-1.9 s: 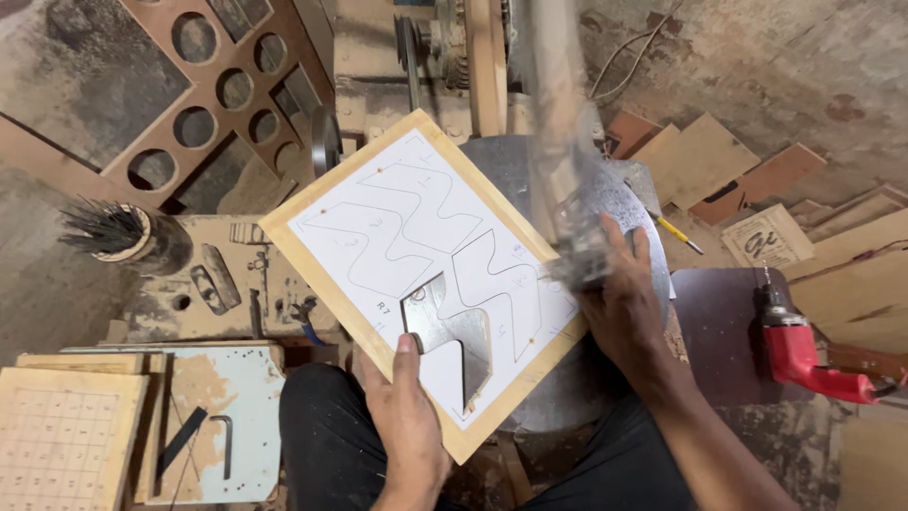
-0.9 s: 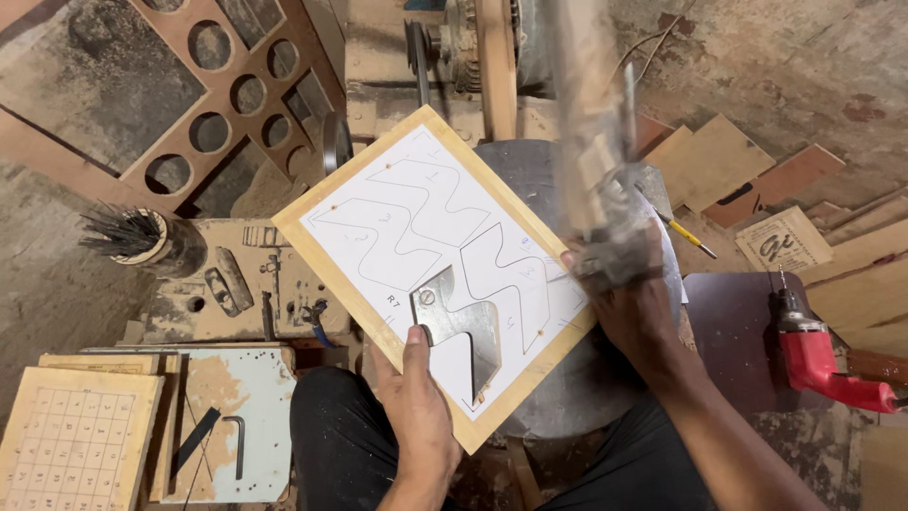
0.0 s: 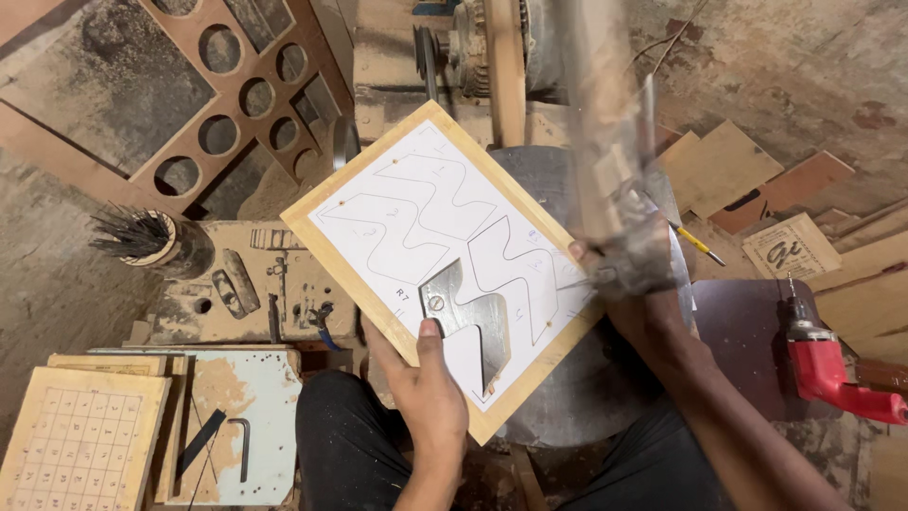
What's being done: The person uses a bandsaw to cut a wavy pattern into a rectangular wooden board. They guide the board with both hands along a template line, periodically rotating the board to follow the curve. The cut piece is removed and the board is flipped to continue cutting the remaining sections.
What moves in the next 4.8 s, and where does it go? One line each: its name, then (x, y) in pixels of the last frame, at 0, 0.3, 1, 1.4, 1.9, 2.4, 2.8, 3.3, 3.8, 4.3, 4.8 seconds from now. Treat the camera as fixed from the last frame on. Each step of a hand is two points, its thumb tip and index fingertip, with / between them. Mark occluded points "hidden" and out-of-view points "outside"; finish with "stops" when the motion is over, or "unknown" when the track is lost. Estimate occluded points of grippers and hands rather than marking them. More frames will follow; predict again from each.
wooden board with paper template: (445, 267) (448, 262) (440, 260) (423, 263) (420, 315) (414, 306) (408, 304) (408, 302) (419, 312) (436, 307) (455, 326)
left hand: (426, 325)/(368, 314) (462, 317)/(425, 272) (532, 339)/(527, 286) (544, 339)/(520, 276) (558, 450)/(534, 313) (546, 441)/(530, 306) (542, 447)/(531, 304) (543, 439)/(534, 293) (554, 436)/(530, 300) (319, 297)/(319, 288) (341, 311)/(286, 238)
right hand: (581, 264)/(601, 223) (575, 251)/(603, 214) (589, 262)/(627, 212) (567, 271)/(576, 264) (541, 237)/(545, 213) (548, 236)/(557, 211) (552, 232)/(550, 219) (594, 239)/(567, 198) (621, 233)/(645, 218) (442, 455)/(402, 408) (447, 396)/(420, 391)

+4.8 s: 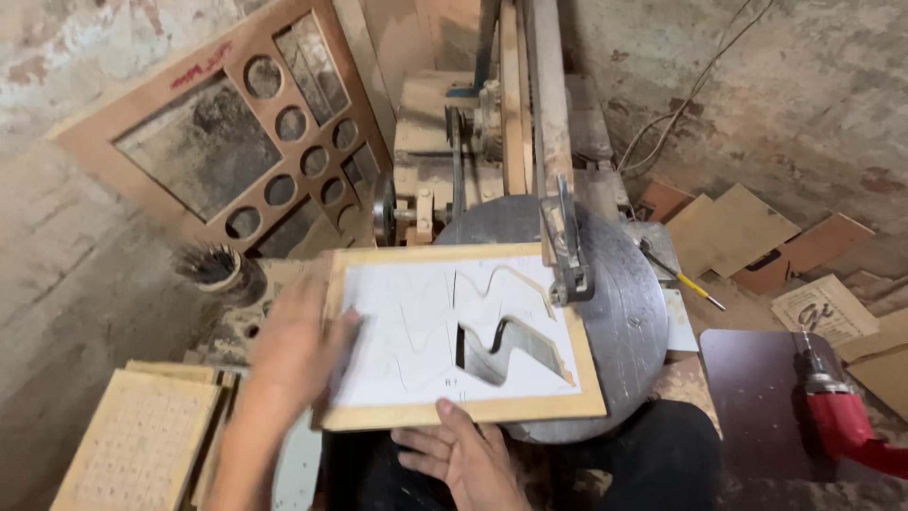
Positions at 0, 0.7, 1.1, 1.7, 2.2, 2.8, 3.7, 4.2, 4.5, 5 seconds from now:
wooden board with paper template: (457, 334) (427, 330) (416, 282) (506, 361) (469, 374) (419, 304) (516, 233) (517, 223) (512, 219) (509, 218)
saw upper arm with blade clamp and lever: (556, 170) (556, 170) (556, 170) (556, 170) (574, 238) (520, 166) (520, 192) stops
left hand: (364, 310)/(329, 251) (359, 297)/(362, 268) (402, 395)/(404, 376) outside (577, 370)/(580, 359) (510, 333)/(484, 293) (530, 365)/(514, 278) (526, 352)/(517, 270) (527, 347)/(515, 264) (525, 346)/(517, 262)
right hand: (448, 399)/(426, 398) (477, 396)/(434, 384) (384, 377)/(359, 370) (586, 338)/(577, 337) (587, 221)/(585, 208) (478, 110)/(487, 93) (662, 305)/(674, 282) (540, 333)/(575, 286) stops

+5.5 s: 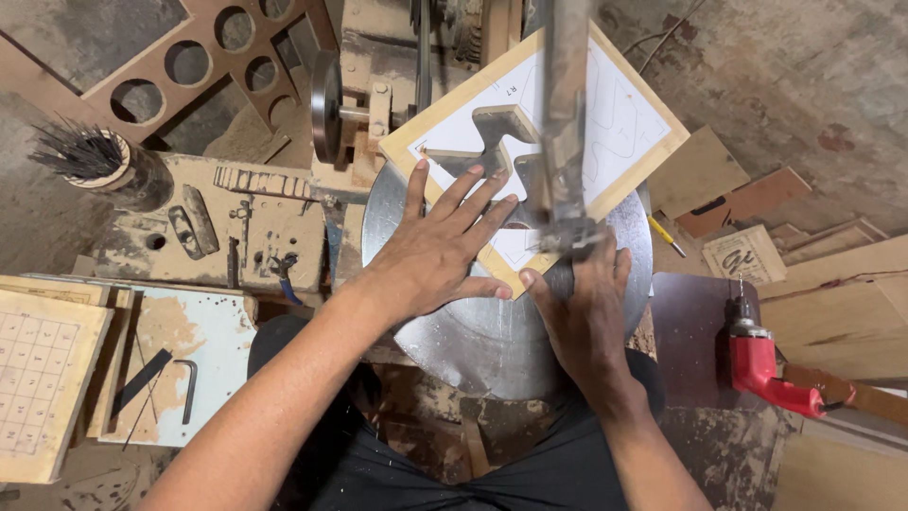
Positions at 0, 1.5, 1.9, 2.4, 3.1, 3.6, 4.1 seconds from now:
wooden board with paper template: (531, 152) (454, 146) (450, 141) (420, 166) (401, 331) (387, 321) (375, 313)
left hand: (512, 299)/(510, 199) (485, 296)/(482, 240) (487, 290)/(484, 233) (487, 282)/(472, 221) (271, 323)/(275, 330) (267, 311)/(266, 322) (266, 303)/(276, 313)
right hand: (526, 278)/(564, 230) (536, 271)/(545, 259) (544, 270)/(550, 246) (537, 266)/(537, 239) (548, 250)/(548, 251) (550, 244)/(529, 223) (541, 242)/(533, 214)

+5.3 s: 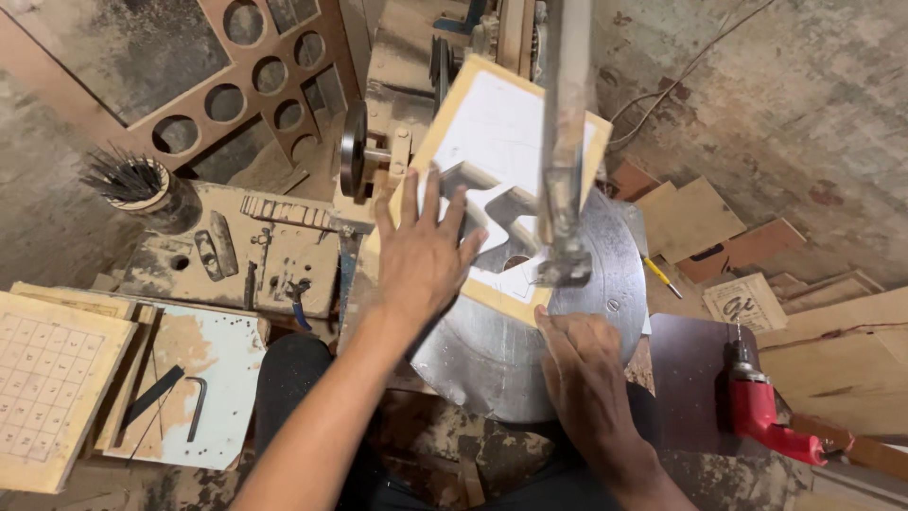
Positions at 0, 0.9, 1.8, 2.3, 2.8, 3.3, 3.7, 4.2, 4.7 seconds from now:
wooden board with paper template: (490, 192) (502, 271) (486, 280) (482, 272) (486, 268) (506, 334) (503, 353) (458, 292) (481, 317)
saw upper arm with blade clamp and lever: (565, 149) (565, 149) (548, 88) (530, 130) (547, 180) (578, 183) stops
left hand: (483, 231)/(458, 185) (489, 332)/(456, 276) (495, 343)/(463, 289) (513, 315)/(520, 287) (518, 309)/(521, 300) (456, 301)/(428, 262) (455, 286)/(440, 278) (441, 304)/(434, 309) (437, 253)/(414, 240)
right hand: (547, 350)/(539, 309) (596, 313)/(597, 291) (589, 123)/(598, 81) (532, 304)/(528, 303) (558, 163)/(593, 127) (578, 285)/(609, 232) (574, 363)/(543, 351) (544, 261)/(531, 269) (557, 266)/(533, 265)

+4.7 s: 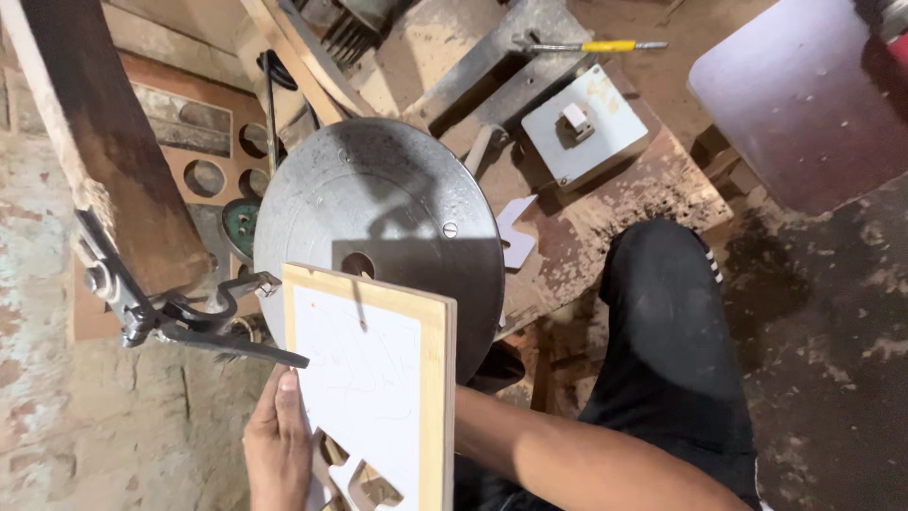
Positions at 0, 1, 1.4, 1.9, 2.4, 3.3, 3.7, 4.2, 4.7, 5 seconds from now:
wooden board with paper template: (369, 390) (350, 408) (347, 406) (316, 458) (358, 396) (329, 413) (347, 404) (337, 409) (329, 408) (342, 397)
saw upper arm with blade clamp and lever: (106, 177) (366, 167) (291, 201) (80, 313) (35, 355) stops
left hand: (290, 375)/(297, 359) (438, 329)/(425, 282) (422, 315)/(411, 290) (224, 440)/(183, 412) (282, 455)/(307, 431) (283, 456)/(308, 435) (281, 455)/(306, 433) (284, 458)/(311, 436) (278, 451)/(306, 430) (278, 448)/(308, 430)
right hand: (391, 298)/(370, 316) (284, 262)/(300, 216) (225, 256)/(242, 217) outside (549, 243)/(526, 164) (363, 328)/(359, 295) (417, 305)/(438, 303) (384, 313)/(396, 309) (369, 314)/(377, 303) (398, 293)/(424, 305)

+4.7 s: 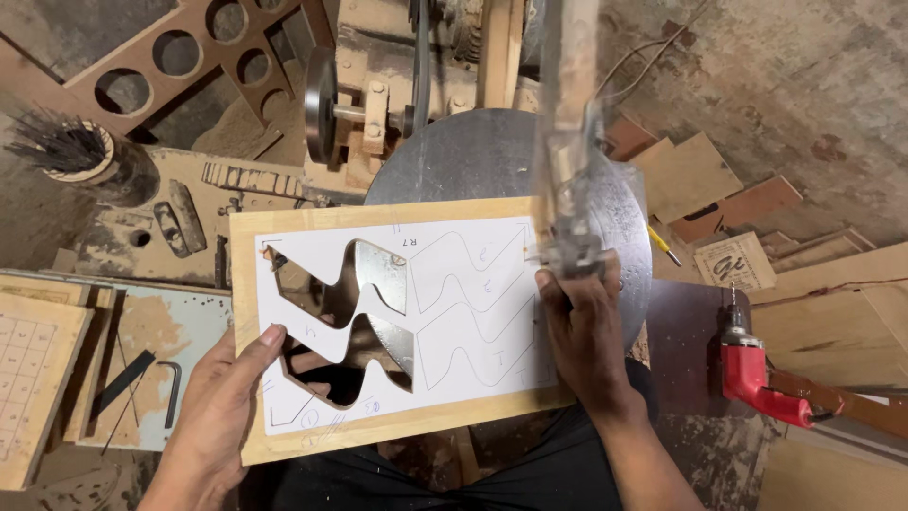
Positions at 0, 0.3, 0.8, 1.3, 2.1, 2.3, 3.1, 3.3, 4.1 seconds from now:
wooden board with paper template: (400, 326) (405, 321) (406, 318) (453, 360) (456, 355) (454, 353) (452, 345) (450, 347) (452, 336)
left hand: (275, 331)/(294, 323) (278, 328)/(296, 324) (283, 320)/(276, 293) (514, 243)/(533, 198) (515, 224)/(522, 180) (516, 225)/(523, 180) (517, 216)/(523, 172) (517, 212)/(522, 169) (516, 203)/(521, 161)
right hand: (541, 280)/(548, 275) (543, 274)/(555, 300) (543, 277)/(554, 281) (544, 263)/(541, 228) (564, 306)/(567, 269) (563, 306)/(567, 267) (561, 304)/(567, 268) (560, 300)/(567, 265) (561, 287)/(564, 271)

